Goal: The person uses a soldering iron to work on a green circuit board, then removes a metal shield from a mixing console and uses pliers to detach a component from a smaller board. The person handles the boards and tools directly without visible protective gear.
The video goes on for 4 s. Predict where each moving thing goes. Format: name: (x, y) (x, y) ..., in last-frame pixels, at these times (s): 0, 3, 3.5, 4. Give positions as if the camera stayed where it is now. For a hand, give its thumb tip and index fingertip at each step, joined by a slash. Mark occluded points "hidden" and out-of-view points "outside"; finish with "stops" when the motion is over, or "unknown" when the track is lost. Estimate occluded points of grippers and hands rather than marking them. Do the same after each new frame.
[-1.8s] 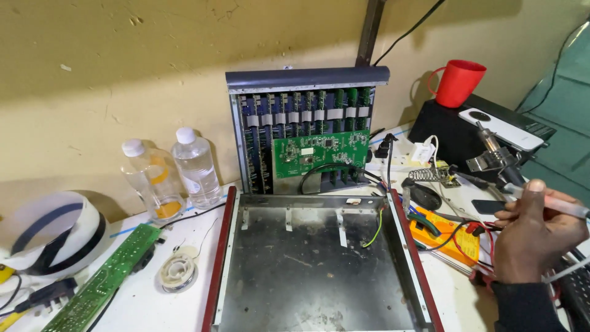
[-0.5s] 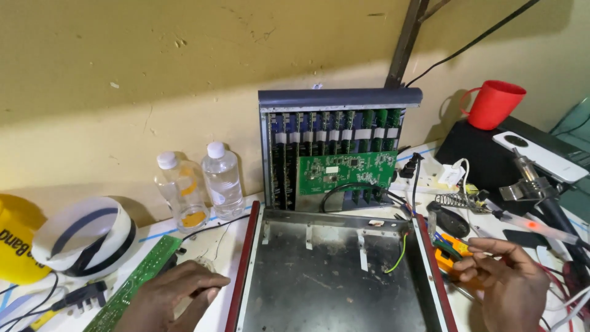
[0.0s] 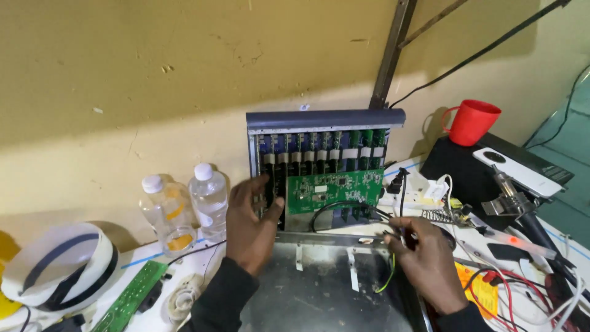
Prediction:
metal mixer bottom case with red sides: (327, 288) hidden hidden outside
right hand: (390, 238)/(392, 222) (424, 283)/(408, 269) (362, 300)/(355, 295) (382, 221)/(383, 211)

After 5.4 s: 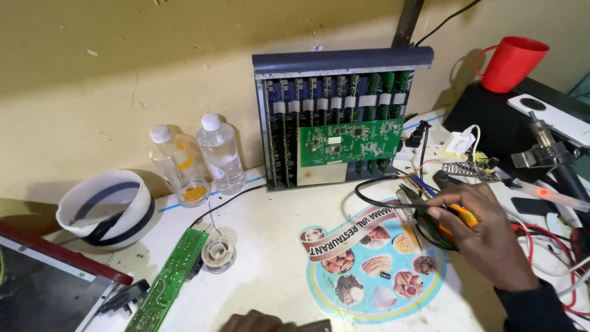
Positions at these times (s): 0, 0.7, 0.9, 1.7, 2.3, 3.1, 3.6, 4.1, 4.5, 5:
grey audio mixing console: (336, 118) (336, 118) (336, 118) (342, 126) (335, 202) (343, 198) (390, 199) (387, 217) (358, 255) (337, 267)
green circuit board with metal shield: (348, 144) (348, 144) (348, 144) (349, 152) (370, 228) hidden hidden hidden hidden hidden
thick black cable: (369, 194) (419, 231) (420, 214) hidden hidden (492, 292) stops
right hand: (432, 214)/(429, 206) (394, 307)/(386, 282) (399, 275)/(390, 257) (400, 124)/(408, 122) (416, 190)/(396, 199) unknown

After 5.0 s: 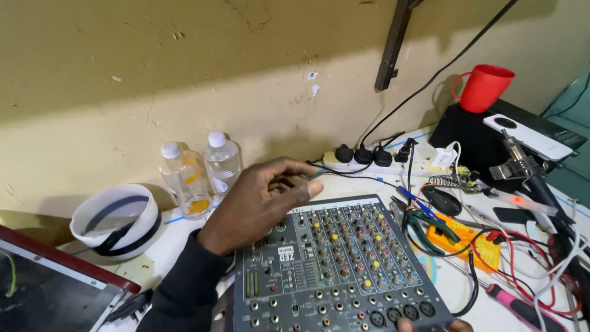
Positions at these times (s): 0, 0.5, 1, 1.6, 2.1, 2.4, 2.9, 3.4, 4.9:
grey audio mixing console: (332, 272) (326, 258) (321, 267) stops
left hand: (319, 190)/(320, 179) (307, 236)/(304, 224) (278, 210)/(283, 202) (274, 211)/(279, 204) (275, 212)/(280, 206) (276, 214)/(281, 208) (280, 219)/(284, 212) (284, 236)/(288, 228) (270, 241)/(289, 227)
right hand: (398, 296)/(429, 296) (416, 286)/(418, 319) (333, 209)/(331, 205) (375, 206)/(370, 201) (378, 212)/(367, 203) (379, 213)/(370, 204) (378, 219)/(373, 208) stops

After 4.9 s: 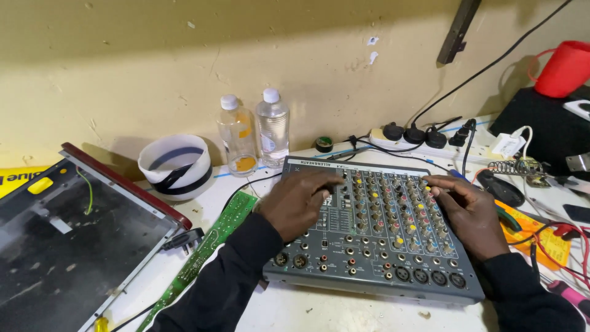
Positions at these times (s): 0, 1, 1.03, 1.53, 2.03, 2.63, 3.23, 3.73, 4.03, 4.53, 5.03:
grey audio mixing console: (373, 229) (371, 230) (371, 230) (379, 233) (407, 155) (369, 111) (364, 110) (369, 127) (367, 166) (368, 197) (365, 203)
green circuit board with metal shield: hidden hidden hidden hidden hidden (361, 112) (361, 105) (369, 120) (367, 142) (358, 165) (358, 171)
left hand: (321, 194)/(340, 183) (283, 233)/(273, 201) (281, 234)/(272, 203) (274, 239)/(270, 200) (285, 146)/(299, 141) (291, 67)/(296, 79) (283, 63)/(294, 58) (290, 46)/(288, 59) (294, 72)/(286, 101) (311, 137)/(291, 166) (318, 145)/(290, 182)
right hand: (433, 189)/(425, 180) (443, 289)/(447, 238) (442, 295)/(446, 238) (482, 267)/(468, 250) (488, 156)/(512, 128) (462, 59)/(470, 50) (439, 62)/(464, 31) (458, 108)/(448, 113) (440, 125)/(434, 138) (418, 151)/(435, 176) (405, 134)/(402, 139)

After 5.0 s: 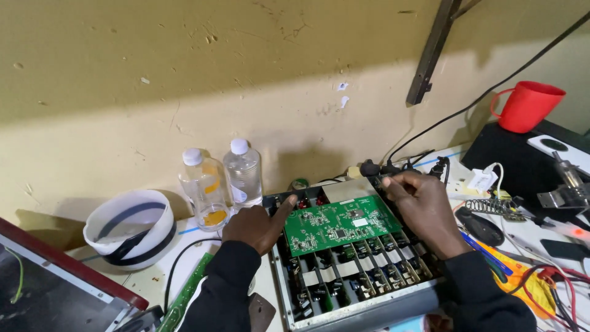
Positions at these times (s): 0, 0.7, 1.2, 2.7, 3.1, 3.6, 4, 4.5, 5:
grey audio mixing console: (348, 254) (374, 259) stops
green circuit board with metal shield: (339, 222) (328, 224) (331, 224) (358, 216) (362, 194) (353, 179) (358, 182) (360, 197) (340, 212)
left hand: (294, 200)/(266, 237) (308, 194)/(297, 212) (302, 188)/(301, 214) (346, 249)/(337, 194) (355, 223)/(335, 182) (313, 174)/(364, 187) (322, 178)/(367, 188) (330, 188)/(382, 201) (349, 186)/(354, 189)
right hand: (385, 182)/(382, 187) (312, 203)/(317, 207) (319, 203)/(321, 201) (423, 150)/(418, 169) (448, 146)/(440, 162) (440, 144)/(425, 135) (439, 149)/(430, 156) (430, 158)/(423, 151) (459, 152)/(453, 137)

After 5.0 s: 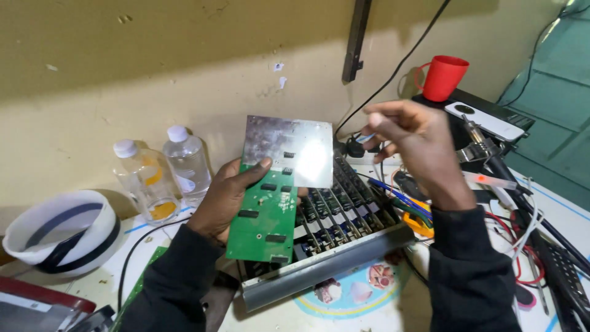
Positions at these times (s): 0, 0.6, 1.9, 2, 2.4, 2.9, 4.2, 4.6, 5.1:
green circuit board with metal shield: (275, 187) (285, 193) (306, 150) (308, 149) (310, 151) (316, 156) (269, 189) (268, 187) (280, 193)
pink and black screwdriver: (524, 297) hidden hidden hidden hidden hidden (494, 284) (493, 292) (531, 290)
left hand: (277, 161)/(285, 164) (282, 173)/(291, 159) (278, 177)/(303, 148) (282, 174)/(305, 150) (283, 178)/(310, 150) (301, 189)/(313, 160) (253, 168)/(280, 165) (257, 173)/(284, 165) (258, 174)/(301, 170)
right hand: (370, 119)/(366, 107) (329, 144)/(330, 130) (346, 142)/(345, 87) (346, 141)/(347, 86) (349, 143)/(346, 93) (352, 145)/(349, 98) (488, 290)/(485, 271) (493, 299)/(499, 285) (519, 295)/(517, 272)

